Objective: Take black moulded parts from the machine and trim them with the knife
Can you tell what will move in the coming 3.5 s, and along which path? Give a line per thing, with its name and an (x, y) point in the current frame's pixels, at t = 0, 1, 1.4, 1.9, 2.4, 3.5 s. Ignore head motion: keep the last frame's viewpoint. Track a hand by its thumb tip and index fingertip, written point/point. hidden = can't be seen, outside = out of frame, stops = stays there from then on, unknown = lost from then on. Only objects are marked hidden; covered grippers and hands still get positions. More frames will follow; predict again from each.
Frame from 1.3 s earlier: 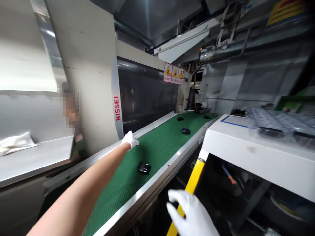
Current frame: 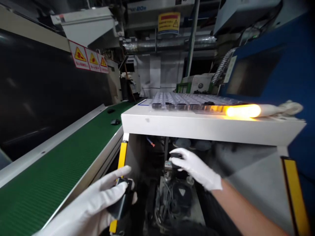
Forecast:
black moulded part: (122, 199) (141, 194) (157, 168) (169, 158) (170, 160) (171, 160)
black moulded part: (177, 157) (192, 164) (192, 159) (196, 160) stops
left hand: (121, 187)/(122, 168) (153, 189)/(137, 178) (167, 165)/(151, 156) (176, 158)/(164, 146) (176, 163)/(169, 151) (168, 159)/(169, 155)
right hand: (172, 160)/(170, 154) (196, 170)/(190, 163) (192, 163)/(189, 154) (182, 172)/(178, 167) (177, 162)/(175, 162) (175, 160)/(174, 161)

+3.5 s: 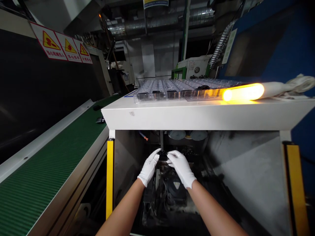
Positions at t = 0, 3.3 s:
left hand: (159, 154)/(161, 149) (189, 153)/(186, 151)
right hand: (167, 155)/(166, 155) (195, 153)/(193, 152)

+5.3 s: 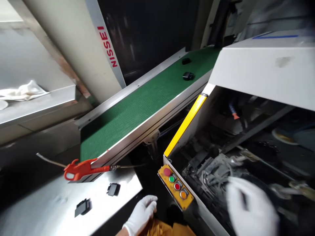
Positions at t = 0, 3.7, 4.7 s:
black moulded part: (83, 208) outside outside
left hand: (158, 203)/(157, 201) outside outside
right hand: (227, 188)/(227, 179) outside outside/(58, 233)

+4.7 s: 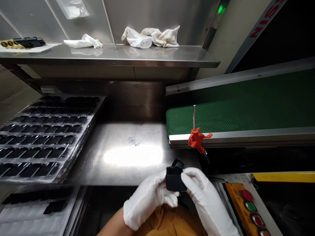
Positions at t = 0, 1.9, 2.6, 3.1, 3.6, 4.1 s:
black moulded part: (176, 180) (174, 174) (175, 177) (175, 175) (167, 170) (152, 169)
left hand: (170, 173)/(179, 184) (178, 180)/(179, 183) (174, 176)/(182, 178) (171, 174)/(178, 181) (166, 172)/(169, 161) (148, 178)/(160, 165)
right hand: (183, 174)/(181, 174) (182, 171)/(173, 172) (183, 175)/(178, 167) (181, 169)/(177, 174) (168, 178)/(170, 166) (159, 194)/(156, 174)

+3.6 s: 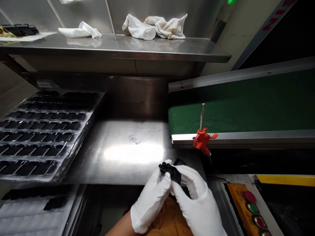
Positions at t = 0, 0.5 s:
black moulded part: (170, 172) (155, 171)
left hand: (171, 175)/(173, 163) (151, 181)/(163, 166)
right hand: (172, 181)/(174, 168) (163, 199)/(160, 179)

